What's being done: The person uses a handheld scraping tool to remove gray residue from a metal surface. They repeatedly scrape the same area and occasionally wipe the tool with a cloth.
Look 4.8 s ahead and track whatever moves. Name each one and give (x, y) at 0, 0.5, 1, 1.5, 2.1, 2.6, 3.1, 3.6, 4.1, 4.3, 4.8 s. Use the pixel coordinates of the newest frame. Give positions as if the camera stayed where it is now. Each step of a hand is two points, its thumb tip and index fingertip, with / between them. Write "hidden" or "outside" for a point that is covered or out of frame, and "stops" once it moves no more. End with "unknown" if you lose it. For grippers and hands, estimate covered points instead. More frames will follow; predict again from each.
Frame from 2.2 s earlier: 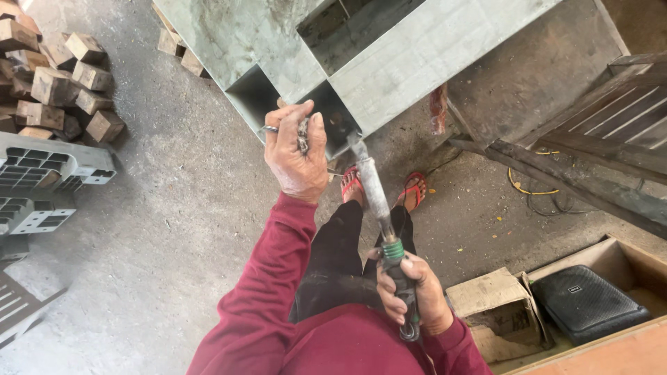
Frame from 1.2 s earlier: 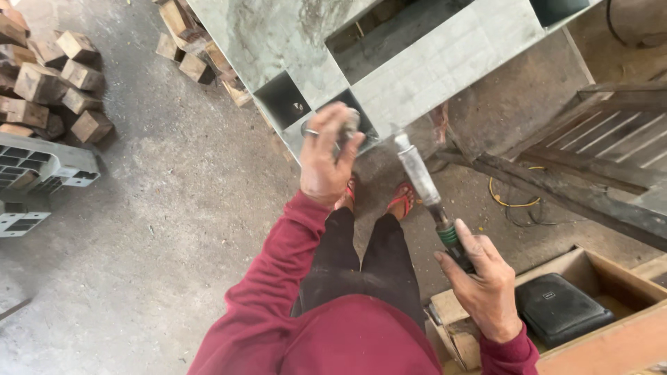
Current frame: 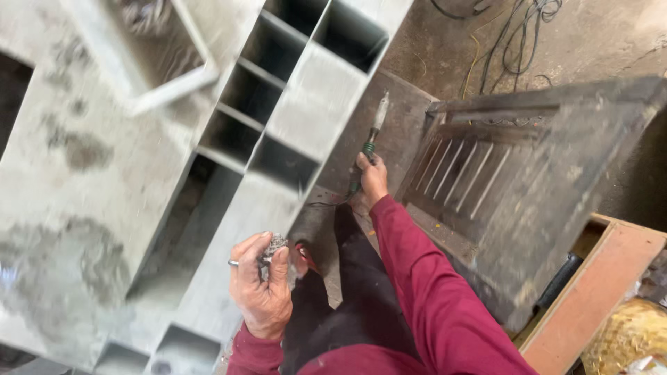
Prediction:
green-handled soldering iron: (370, 146) hidden hidden hidden hidden (393, 142) stops
small gray rag: (274, 248) (283, 223) (294, 184) (215, 202) (50, 82) hidden hidden hidden hidden hidden hidden
left hand: (283, 251)/(267, 239) (291, 223)/(274, 212) (309, 178)/(296, 162) (218, 204)/(212, 174) (134, 199)/(126, 169) (329, 347)/(330, 316) outside (520, 356)/(536, 325) outside outside outside
right hand: (359, 152)/(358, 150) (367, 131)/(384, 131) (375, 138)/(377, 131) (295, 224)/(296, 192) (156, 163)/(138, 136) (341, 333)/(338, 310) outside/(411, 370) (525, 342)/(530, 321) outside outside outside

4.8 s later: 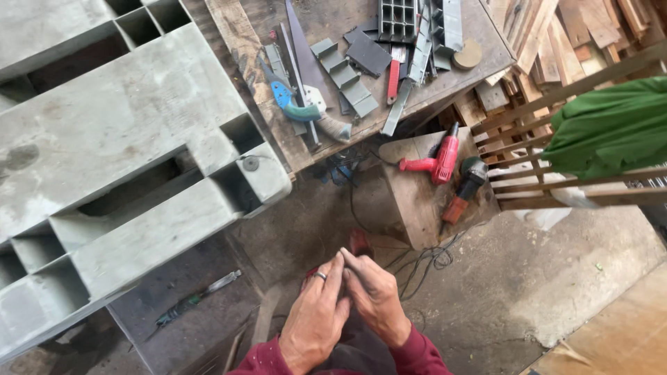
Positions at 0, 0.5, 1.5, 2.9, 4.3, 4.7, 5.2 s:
red-handled scraping knife: (395, 69) (395, 69) (352, 183) outside outside (28, 312) (42, 264)
left hand: (347, 301)/(337, 253) (388, 83)/(386, 72) (356, 228)/(349, 219) outside outside outside outside
right hand: (347, 273)/(343, 252) (395, 95)/(393, 79) (332, 178)/(328, 187) outside outside outside outside

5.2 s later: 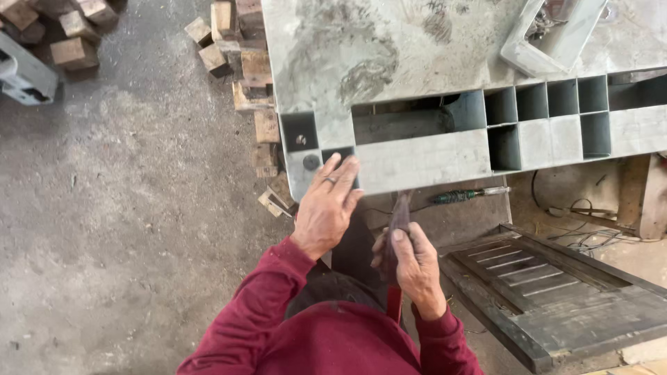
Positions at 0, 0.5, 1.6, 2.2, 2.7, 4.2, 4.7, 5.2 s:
red-handled scraping knife: (397, 255) (446, 180) (433, 139) (456, 162) (457, 157) (440, 169) (452, 168) (437, 174)
left hand: (360, 193)/(355, 161) (411, 145)/(404, 83) (415, 109)/(406, 131) (429, 139)/(442, 113) (419, 131)/(433, 111) (418, 134)/(429, 117) (414, 140)/(429, 121) (410, 145)/(424, 126)
right hand: (396, 234)/(387, 238) (439, 155)/(433, 158) (429, 146)/(424, 114) (433, 146)/(427, 135) (426, 142)/(419, 140) (421, 171)/(414, 167) (420, 161)/(416, 162) (419, 174)/(411, 172)

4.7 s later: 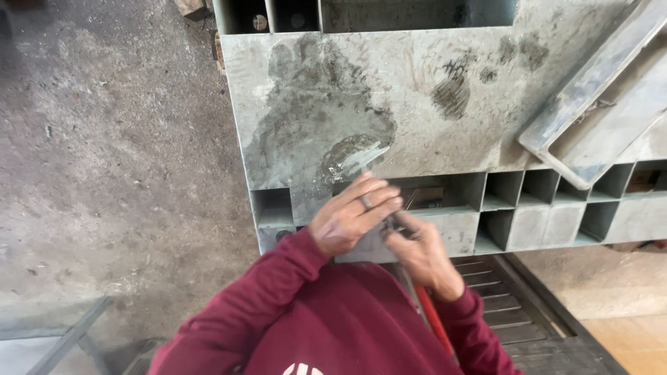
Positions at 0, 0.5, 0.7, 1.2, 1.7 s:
red-handled scraping knife: (406, 255) (391, 255) (413, 251) (406, 249) (383, 247)
left hand: (370, 218)/(391, 200) (364, 222)/(383, 205) (383, 211)/(406, 193) (379, 211)/(399, 195) (355, 213)/(372, 198)
right hand: (379, 230)/(375, 227) (377, 241)/(370, 234) (392, 227)/(386, 219) (389, 230)/(382, 221) (367, 232)/(364, 222)

